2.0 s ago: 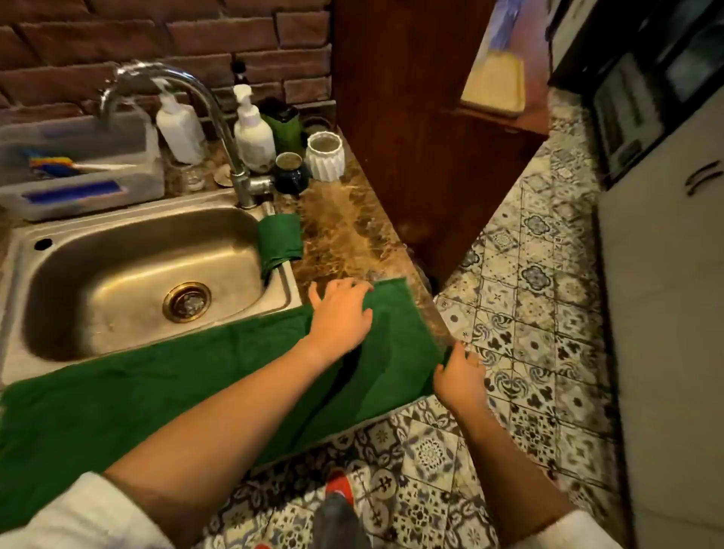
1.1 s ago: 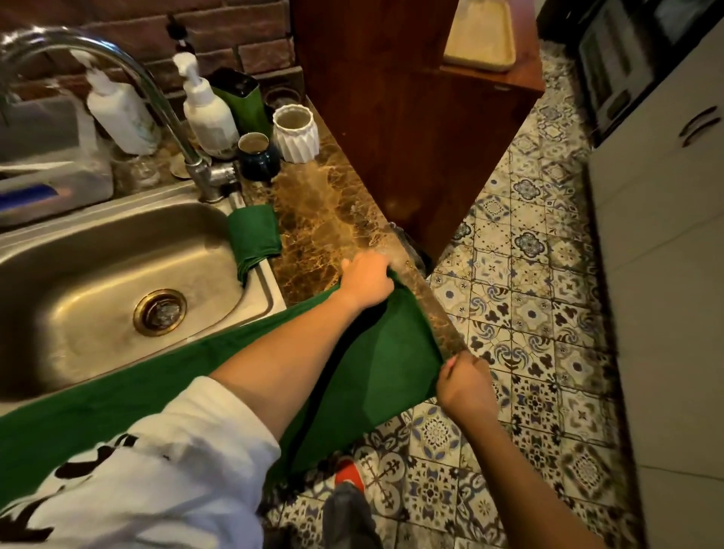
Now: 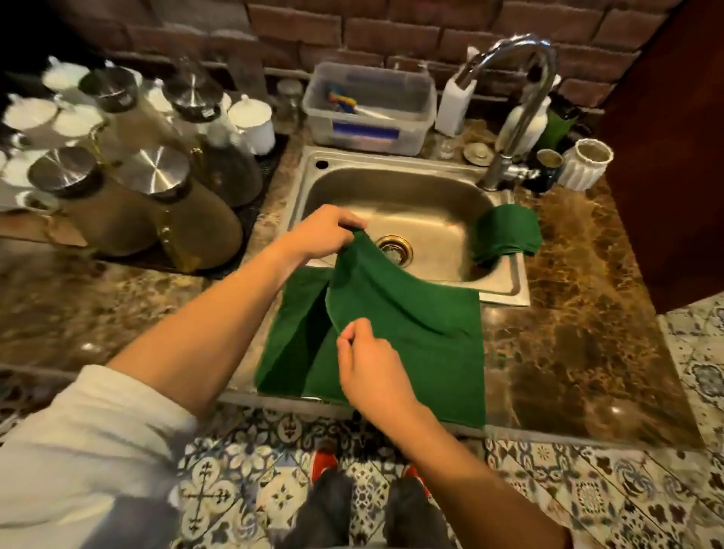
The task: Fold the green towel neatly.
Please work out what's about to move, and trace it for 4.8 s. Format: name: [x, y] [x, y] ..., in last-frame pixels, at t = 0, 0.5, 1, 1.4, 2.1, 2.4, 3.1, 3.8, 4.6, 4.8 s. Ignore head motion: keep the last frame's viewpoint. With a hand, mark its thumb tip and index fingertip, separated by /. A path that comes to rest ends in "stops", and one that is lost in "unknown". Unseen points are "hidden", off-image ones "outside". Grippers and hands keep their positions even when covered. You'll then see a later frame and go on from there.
large green towel: [396, 334] [371, 338] [371, 345] [389, 352] [354, 334] [326, 317] [317, 321] [320, 335] stops
left hand: [342, 238]/[364, 228] [283, 264]/[299, 252] [426, 296]/[446, 281] [461, 291]/[484, 294] [416, 256]/[421, 255] [346, 238]/[352, 236] [292, 265]/[300, 262] [307, 284]/[309, 260] [289, 276]/[310, 262] [284, 277]/[293, 272]
right hand: [339, 335]/[344, 336] [265, 348]/[275, 343] [451, 364]/[450, 360] [461, 404]/[471, 409] [408, 385]/[414, 391] [319, 377]/[327, 379] [268, 367]/[273, 371] [364, 280]/[384, 267] [368, 282]/[367, 272] [367, 289]/[363, 281]

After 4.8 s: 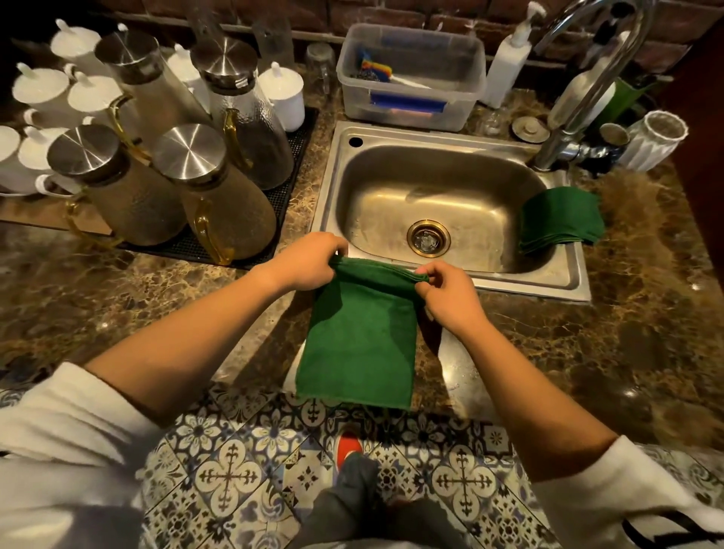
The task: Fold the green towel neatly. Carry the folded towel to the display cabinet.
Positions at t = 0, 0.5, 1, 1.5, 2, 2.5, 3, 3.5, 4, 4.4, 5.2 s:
large green towel: [362, 332] [362, 361] [360, 363] [360, 364] [358, 357] [380, 334] [380, 345] [377, 362] outside outside outside
left hand: [328, 270]/[337, 264] [318, 321]/[323, 309] [300, 384]/[304, 373] [319, 371]/[303, 396] [330, 339]/[308, 308] [342, 310]/[335, 297] [323, 336]/[342, 332] [356, 363]/[365, 347] [710, 432]/[720, 369] outside outside
right hand: [418, 283]/[414, 274] [416, 342]/[415, 333] [405, 401]/[402, 391] [397, 397]/[401, 407] [394, 346]/[421, 323] [422, 330]/[429, 326] [436, 369]/[427, 365] [392, 365]/[405, 343] outside outside outside

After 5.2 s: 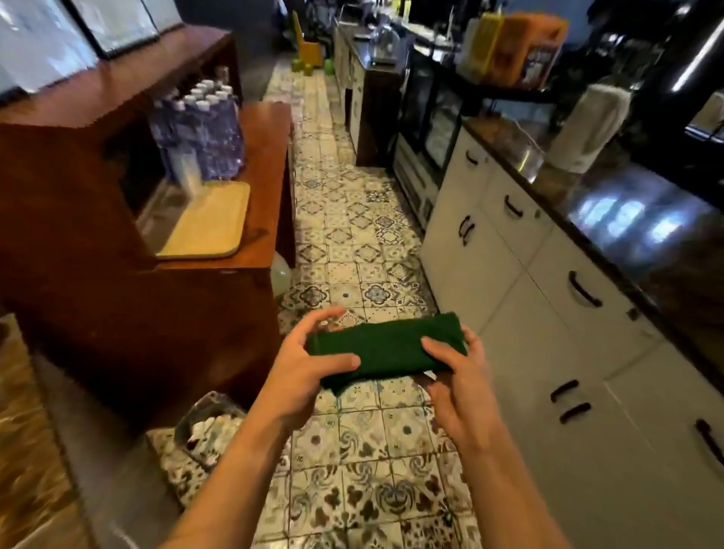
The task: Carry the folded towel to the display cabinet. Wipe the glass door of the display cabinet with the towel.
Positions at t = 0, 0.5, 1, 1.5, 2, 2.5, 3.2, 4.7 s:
large green towel: [388, 349] [452, 211] [436, 154] [421, 109] [416, 78] [413, 70] [430, 79] [455, 104]
left hand: [358, 367]/[349, 315] [435, 206]/[422, 189] [422, 149]/[416, 136] [413, 110]/[409, 104] [409, 78]/[406, 73] [406, 68]/[407, 60] [423, 76]/[428, 72] [440, 102]/[443, 92]
right hand: [420, 344]/[439, 321] [476, 211]/[476, 210] [451, 154]/[452, 157] [434, 101]/[432, 106] [420, 77]/[429, 78] [418, 72]/[426, 75] [432, 80]/[442, 85] [455, 107]/[457, 94]

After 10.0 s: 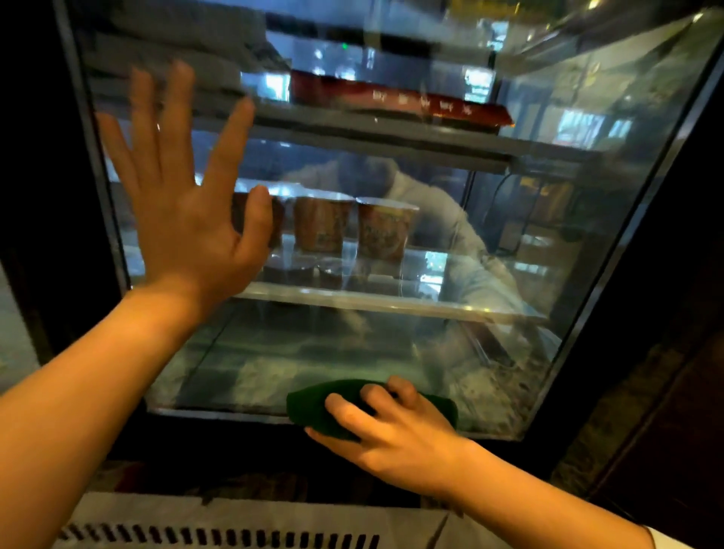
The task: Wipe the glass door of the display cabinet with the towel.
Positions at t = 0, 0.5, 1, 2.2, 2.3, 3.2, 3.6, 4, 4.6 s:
large green towel: [356, 405] [343, 287] [371, 112] outside outside outside [126, 57] [143, 193] [176, 346]
left hand: [261, 171]/[241, 96] [256, 183]/[239, 104] [254, 183]/[225, 92] [97, 144]/[80, 80] [89, 142]/[72, 74] [37, 139]/[5, 55] [27, 136]/outside [27, 136]/[6, 62] [48, 138]/[17, 66]
right hand: [343, 423]/[309, 415] [348, 301]/[304, 292] [393, 141]/[327, 98] outside outside [174, 34]/outside [176, 127]/[89, 46] [179, 238]/[105, 186] [188, 380]/[135, 345]

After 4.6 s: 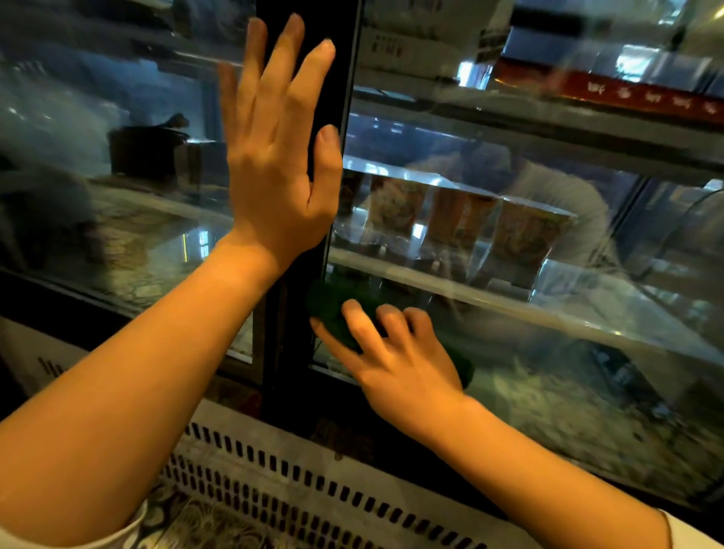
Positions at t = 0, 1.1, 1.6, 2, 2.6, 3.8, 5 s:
large green towel: [356, 317] [399, 224] outside outside outside outside [131, 115]
left hand: [322, 119]/[315, 54] [338, 122]/[330, 54] [322, 138]/[311, 32] [147, 88]/[98, 12] [159, 102]/[112, 41] outside [84, 151]/[15, 81]
right hand: [363, 350]/[324, 309] [424, 262]/[372, 220] [502, 42]/outside outside outside outside [128, 151]/[105, 103]

